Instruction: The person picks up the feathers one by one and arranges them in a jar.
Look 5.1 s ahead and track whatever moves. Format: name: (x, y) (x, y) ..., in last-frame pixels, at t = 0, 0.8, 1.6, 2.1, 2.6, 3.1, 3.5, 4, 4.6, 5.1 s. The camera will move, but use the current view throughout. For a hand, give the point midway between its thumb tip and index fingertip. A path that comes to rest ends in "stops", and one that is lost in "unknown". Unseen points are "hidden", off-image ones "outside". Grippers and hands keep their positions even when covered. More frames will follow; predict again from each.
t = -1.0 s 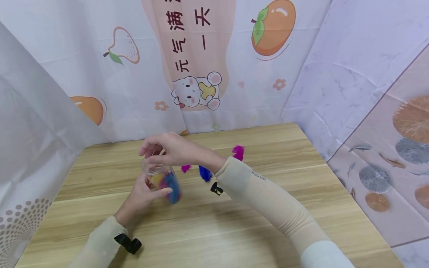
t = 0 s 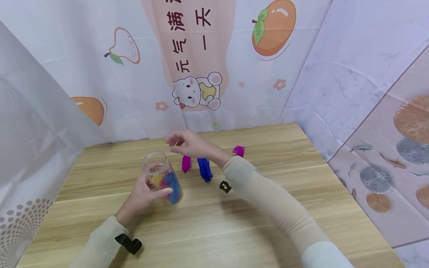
magenta feather: (186, 163) (186, 163) (187, 161) (188, 165) (187, 171) (185, 174) (186, 175) (185, 175) (186, 174) (180, 169)
right hand: (165, 147) (183, 165) (182, 166) (185, 172) (184, 172) (184, 173) (185, 174) (183, 174) (183, 174) (174, 172)

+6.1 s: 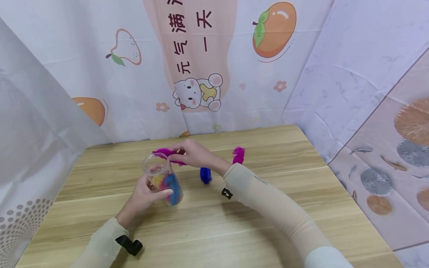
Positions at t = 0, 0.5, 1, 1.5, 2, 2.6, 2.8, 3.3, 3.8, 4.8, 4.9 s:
magenta feather: (169, 156) (172, 153) (171, 150) (168, 141) (163, 139) (155, 143) (155, 146) (153, 148) (152, 149) stops
right hand: (164, 160) (164, 155) (164, 150) (162, 139) (156, 136) (148, 140) (147, 143) (145, 146) stops

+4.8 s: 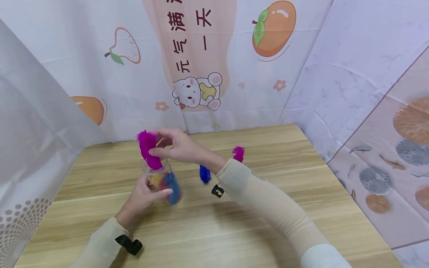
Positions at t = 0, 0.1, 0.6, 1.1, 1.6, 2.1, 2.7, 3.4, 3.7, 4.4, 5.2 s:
magenta feather: (149, 150) (149, 150) (148, 151) (148, 153) (149, 151) (167, 188) stops
right hand: (143, 148) (143, 148) (142, 149) (143, 150) (145, 146) (149, 146) (160, 141) (177, 157) (183, 166) (198, 173) (200, 176)

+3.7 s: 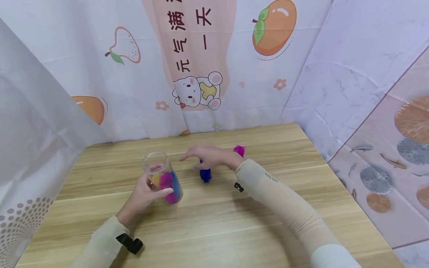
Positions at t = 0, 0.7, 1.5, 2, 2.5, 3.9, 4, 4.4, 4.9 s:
right hand: (184, 166) (198, 173) (200, 175) (202, 176) (203, 176) (208, 179) stops

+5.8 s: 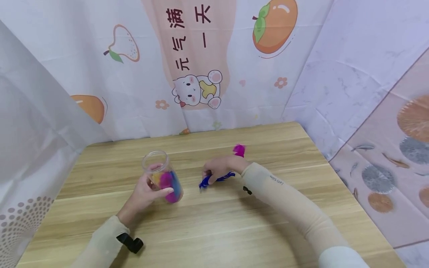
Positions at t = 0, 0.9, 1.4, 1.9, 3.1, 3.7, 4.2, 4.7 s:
dark blue feather: (214, 178) (201, 170) (200, 170) (199, 170) (196, 168) (194, 168) stops
right hand: (207, 183) (191, 173) (189, 172) (189, 171) (187, 169) stops

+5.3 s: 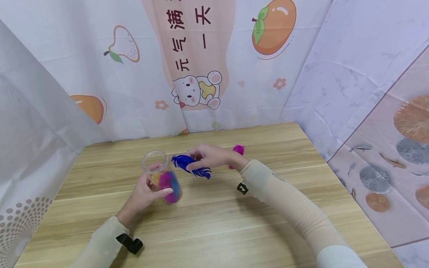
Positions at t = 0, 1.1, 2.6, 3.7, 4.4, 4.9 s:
dark blue feather: (192, 166) (191, 166) (182, 162) (180, 156) (177, 156) (176, 150)
right hand: (184, 170) (184, 169) (175, 161) (171, 153) (169, 151) (168, 147)

